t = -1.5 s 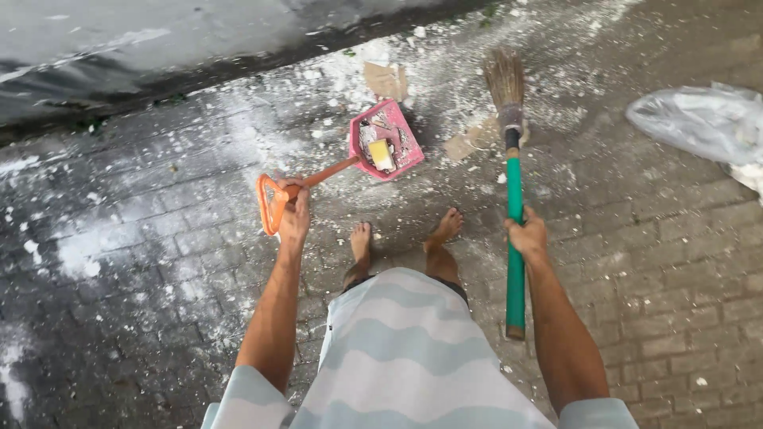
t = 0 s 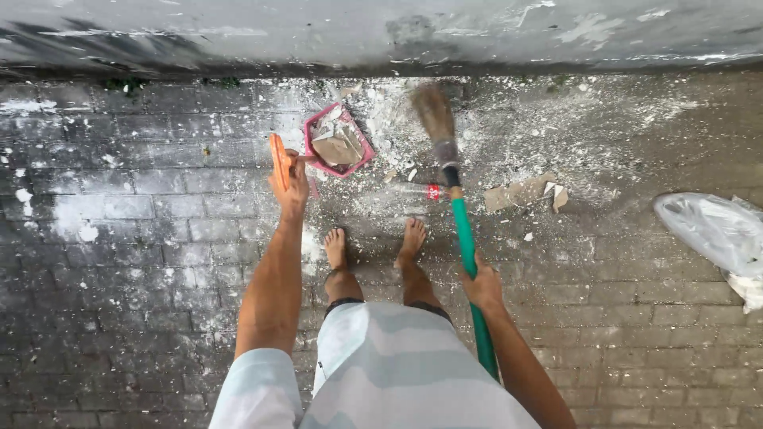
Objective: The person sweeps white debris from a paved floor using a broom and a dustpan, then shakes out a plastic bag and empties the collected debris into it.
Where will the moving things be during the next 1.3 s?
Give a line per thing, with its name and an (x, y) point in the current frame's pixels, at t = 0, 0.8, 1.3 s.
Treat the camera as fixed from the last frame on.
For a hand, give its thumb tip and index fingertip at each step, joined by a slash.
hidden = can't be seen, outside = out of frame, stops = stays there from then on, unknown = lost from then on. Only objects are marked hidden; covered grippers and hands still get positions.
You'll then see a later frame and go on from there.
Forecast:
broom with green handle: (460, 220) (354, 232) (366, 245)
pink dustpan with orange handle: (327, 145) (246, 140) (249, 149)
small brown cardboard piece: (337, 148) (259, 148) (259, 157)
left hand: (295, 158)/(294, 155) (217, 141)/(221, 139) (226, 145)/(227, 140)
right hand: (457, 270)/(474, 245) (348, 276)/(367, 250) (351, 273)/(373, 260)

